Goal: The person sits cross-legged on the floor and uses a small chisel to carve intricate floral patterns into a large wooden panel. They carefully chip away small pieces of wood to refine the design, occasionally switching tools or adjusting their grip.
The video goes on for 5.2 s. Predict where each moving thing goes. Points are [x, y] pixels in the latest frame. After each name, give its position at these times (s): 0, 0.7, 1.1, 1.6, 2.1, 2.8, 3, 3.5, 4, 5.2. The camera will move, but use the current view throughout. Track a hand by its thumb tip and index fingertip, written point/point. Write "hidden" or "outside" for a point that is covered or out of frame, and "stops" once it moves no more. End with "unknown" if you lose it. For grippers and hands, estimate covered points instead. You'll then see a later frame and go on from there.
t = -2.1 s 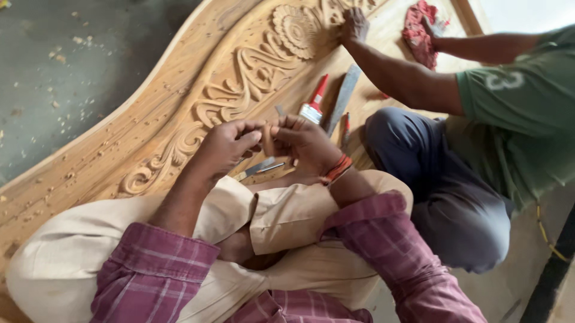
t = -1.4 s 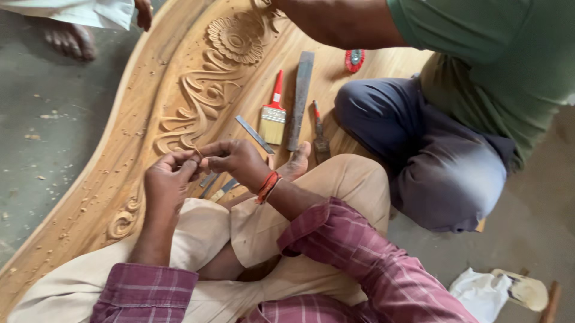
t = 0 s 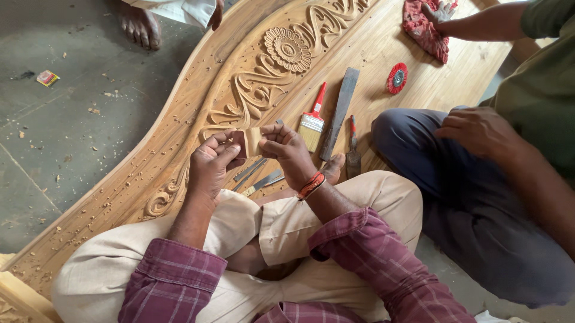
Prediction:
folded brown sandpaper strip: [247, 143] [247, 146] [256, 142] [245, 144] [254, 142] [267, 189] stops
small sandpaper scrap: hidden hidden hidden hidden hidden hidden hidden hidden [275, 152] [259, 140]
left hand: [237, 146]/[236, 131] [238, 138]/[250, 142] [241, 148]/[240, 141] [225, 145]/[226, 136] [237, 145]/[243, 137] [259, 166]/[257, 157] [262, 167]/[260, 159] [263, 162]/[260, 155] [261, 145]/[265, 133] [259, 144]/[257, 138]
right hand: [263, 141]/[263, 133] [257, 145]/[248, 139] [273, 136]/[268, 130] [250, 158]/[250, 153] [255, 152]/[250, 144] [526, 104]/[531, 105] [541, 111]/[536, 111] [478, 113]/[457, 114] [303, 119]/[271, 133] [265, 145]/[269, 136]

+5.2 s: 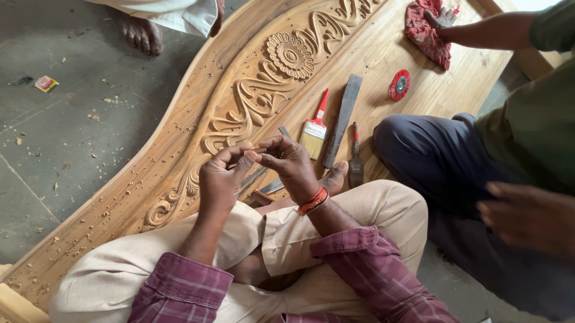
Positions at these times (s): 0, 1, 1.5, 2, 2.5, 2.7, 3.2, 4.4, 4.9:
left hand: [255, 154]/[252, 148] [183, 123]/[171, 116] [188, 124]/[176, 112] [188, 129]/[178, 118] [186, 127]/[177, 116] [187, 127]/[176, 115] [184, 126]/[173, 114] [180, 125]/[168, 112] [178, 125]/[165, 113]
right hand: [260, 154]/[264, 145] [235, 95]/[242, 102] [238, 86]/[243, 93] [232, 84]/[236, 89] [226, 92]/[227, 97] [223, 103]/[225, 106] [221, 111]/[218, 109] [221, 115]/[223, 113] [217, 112]/[228, 112]

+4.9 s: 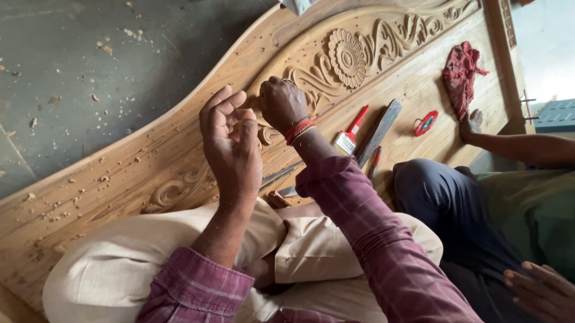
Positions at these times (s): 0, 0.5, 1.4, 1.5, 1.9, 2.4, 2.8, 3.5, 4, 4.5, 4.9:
left hand: [249, 112]/[235, 90] [248, 113]/[235, 92] [250, 117]/[240, 97] [251, 117]/[239, 95] [253, 113]/[244, 95] [256, 117]/[248, 99] [260, 119]/[255, 104] [260, 126]/[255, 108] [258, 126]/[253, 109] [259, 125]/[255, 109] [263, 122]/[258, 106]
right hand: [259, 92]/[270, 96] [264, 95]/[268, 103] [275, 104]/[284, 108] [279, 89]/[284, 93] [279, 87]/[285, 90] [287, 68]/[289, 73] [283, 76]/[285, 80] [285, 83]/[292, 87] [287, 79]/[293, 85] [295, 80]/[298, 88] [286, 102]/[288, 104]

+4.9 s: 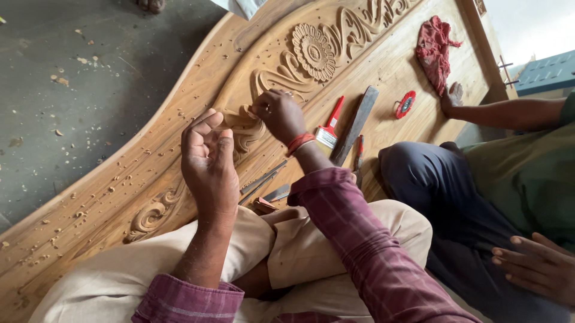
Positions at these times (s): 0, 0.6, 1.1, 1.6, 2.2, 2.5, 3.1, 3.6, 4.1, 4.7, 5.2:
small sandpaper scrap: [249, 110] hidden hidden hidden [255, 119] hidden hidden hidden [246, 124] [273, 152] [301, 181]
left hand: [227, 131]/[219, 117] [225, 135]/[217, 118] [224, 137]/[216, 122] [221, 134]/[214, 119] [202, 131]/[188, 116] [197, 127]/[181, 111] [203, 132]/[189, 113] [199, 132]/[182, 113] [200, 133]/[187, 116] [207, 137]/[197, 120] [300, 184]/[303, 171]
right hand: [256, 104]/[258, 105] [246, 110]/[250, 110] [244, 109]/[254, 103] [250, 78]/[253, 80] [256, 115]/[258, 117] [233, 118]/[235, 116] [229, 120]/[232, 115] [238, 120]/[244, 115] [244, 123]/[249, 120] [258, 98]/[257, 94] [306, 178]/[302, 182]

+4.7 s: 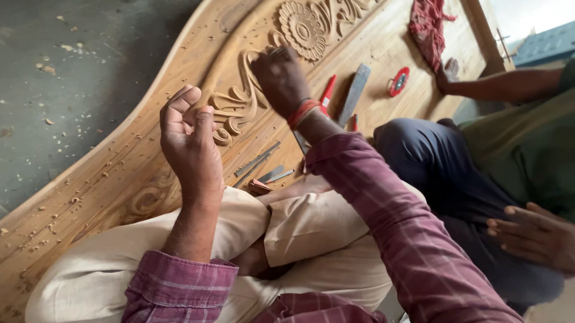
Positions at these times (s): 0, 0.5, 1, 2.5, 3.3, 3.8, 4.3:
small sandpaper scrap: [273, 127] [300, 153] hidden hidden hidden hidden hidden
left hand: [205, 107]/[194, 89] [299, 156]/[303, 144] [298, 130]/[293, 127] [306, 103]/[308, 97] [296, 134]/[296, 128] [287, 169]/[280, 162] [275, 160]/[260, 140]
right hand: [257, 73]/[257, 69] [305, 150]/[302, 155] [371, 111]/[368, 103] [418, 90]/[406, 86] [410, 91]/[403, 86] [308, 198]/[307, 168] [295, 139]/[291, 141]

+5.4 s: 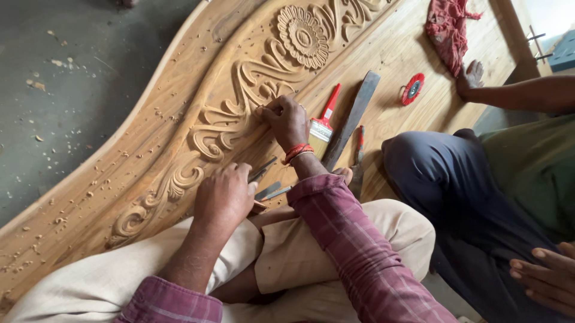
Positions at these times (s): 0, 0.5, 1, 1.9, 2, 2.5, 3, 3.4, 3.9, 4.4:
small sandpaper scrap: [260, 109] [258, 107] [262, 114] [231, 104] [232, 103] hidden hidden hidden hidden hidden
left hand: [253, 182]/[243, 170] [256, 188]/[245, 180] [258, 196]/[247, 185] [248, 190]/[247, 184] [248, 190]/[247, 185] [253, 190]/[250, 185] [256, 192]/[251, 187] [261, 195]/[253, 185] [255, 189]/[256, 182] [254, 189]/[256, 182]
right hand: [258, 107]/[270, 107] [258, 105]/[269, 110] [261, 119]/[274, 120] [236, 106]/[233, 105] [237, 107]/[234, 105] [238, 102]/[235, 104] [243, 102]/[235, 104] [248, 74]/[247, 76] [251, 102]/[244, 99] [250, 75]/[242, 78]

